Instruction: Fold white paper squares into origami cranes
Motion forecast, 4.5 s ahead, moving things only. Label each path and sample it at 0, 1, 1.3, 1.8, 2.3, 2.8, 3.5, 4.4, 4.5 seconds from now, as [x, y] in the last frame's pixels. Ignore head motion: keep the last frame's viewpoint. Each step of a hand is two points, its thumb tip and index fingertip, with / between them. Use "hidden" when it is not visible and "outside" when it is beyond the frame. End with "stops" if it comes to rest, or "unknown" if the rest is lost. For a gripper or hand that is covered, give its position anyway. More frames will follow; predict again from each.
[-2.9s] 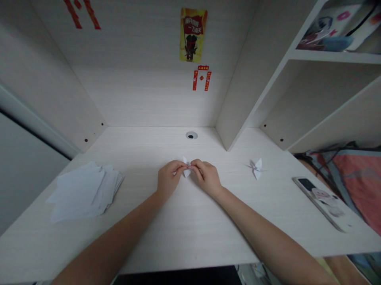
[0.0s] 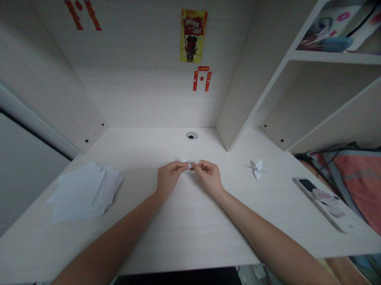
right hand: [194, 164]/[192, 170] [192, 166]/[190, 170] [192, 166]/[190, 170] [193, 164]/[194, 170] [192, 165]/[190, 169] [191, 166]/[188, 163] [192, 166]/[190, 164] [193, 165]/[190, 160] [193, 165]/[190, 160]

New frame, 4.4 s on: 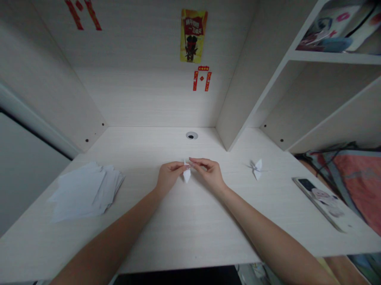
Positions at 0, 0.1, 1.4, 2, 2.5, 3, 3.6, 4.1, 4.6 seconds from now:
right hand: [193, 165]/[190, 160] [193, 164]/[190, 160] [198, 164]/[195, 155] [198, 161]/[197, 153] [190, 166]/[189, 167] stops

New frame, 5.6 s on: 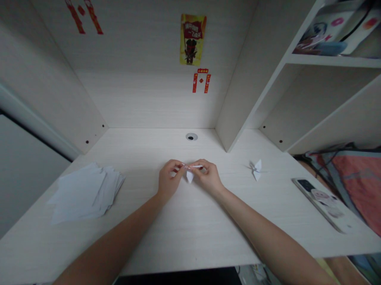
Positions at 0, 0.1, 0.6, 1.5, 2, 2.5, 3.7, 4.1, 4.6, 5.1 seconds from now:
white origami crane: [189, 173] [189, 172] [186, 170] [183, 171] [184, 168] [184, 166] [185, 167] [184, 167] [183, 167] [184, 171]
right hand: [188, 168]/[189, 168] [189, 168]/[189, 167] [195, 162]/[193, 159] [194, 164]/[194, 161] [194, 165]/[195, 165] [193, 167]/[194, 167] [192, 167]/[192, 166] [192, 167]/[191, 164] [193, 166]/[191, 167] [193, 164]/[192, 167]

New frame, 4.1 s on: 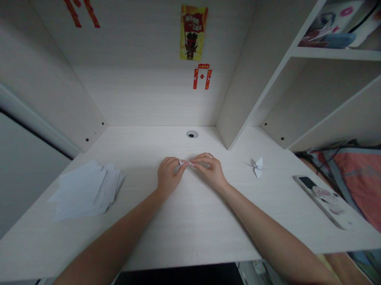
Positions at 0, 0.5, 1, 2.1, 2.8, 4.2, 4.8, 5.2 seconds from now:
left hand: [186, 164]/[187, 165] [187, 164]/[187, 166] [188, 165]/[188, 167] [189, 165]/[190, 168] [182, 159]/[184, 166] [189, 165]/[185, 160] [185, 162]/[183, 154] [189, 166]/[191, 159]
right hand: [192, 165]/[191, 162] [193, 163]/[192, 164] [194, 162]/[193, 165] [196, 162]/[195, 165] [187, 171]/[189, 162] [191, 166]/[194, 156] [189, 168]/[190, 154] [193, 165]/[191, 155]

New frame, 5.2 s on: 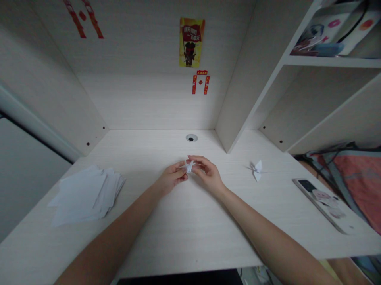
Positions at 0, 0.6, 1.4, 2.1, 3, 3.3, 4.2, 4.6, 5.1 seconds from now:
right hand: [192, 169]/[190, 159] [192, 167]/[192, 165] [196, 167]/[191, 166] [196, 168]/[188, 165] [191, 167]/[190, 166] [191, 168]/[191, 168] [191, 168]/[189, 162] [192, 167]/[192, 165] [195, 170]/[190, 166]

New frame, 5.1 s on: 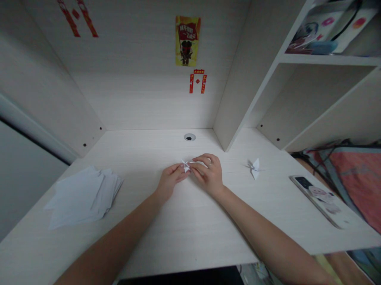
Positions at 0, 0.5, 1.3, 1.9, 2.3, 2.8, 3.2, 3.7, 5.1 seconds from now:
left hand: [186, 167]/[188, 166] [184, 166]/[186, 167] [186, 167]/[187, 164] [186, 169]/[188, 172] [184, 165]/[185, 167] [189, 170]/[189, 163] [182, 169]/[187, 169] [187, 167]/[184, 157] [182, 170]/[187, 160]
right hand: [193, 169]/[188, 165] [193, 169]/[185, 167] [189, 167]/[188, 166] [189, 169]/[188, 168] [188, 169]/[189, 163] [192, 167]/[188, 163] [189, 168]/[189, 166] [194, 165]/[193, 162] [198, 159]/[195, 153]

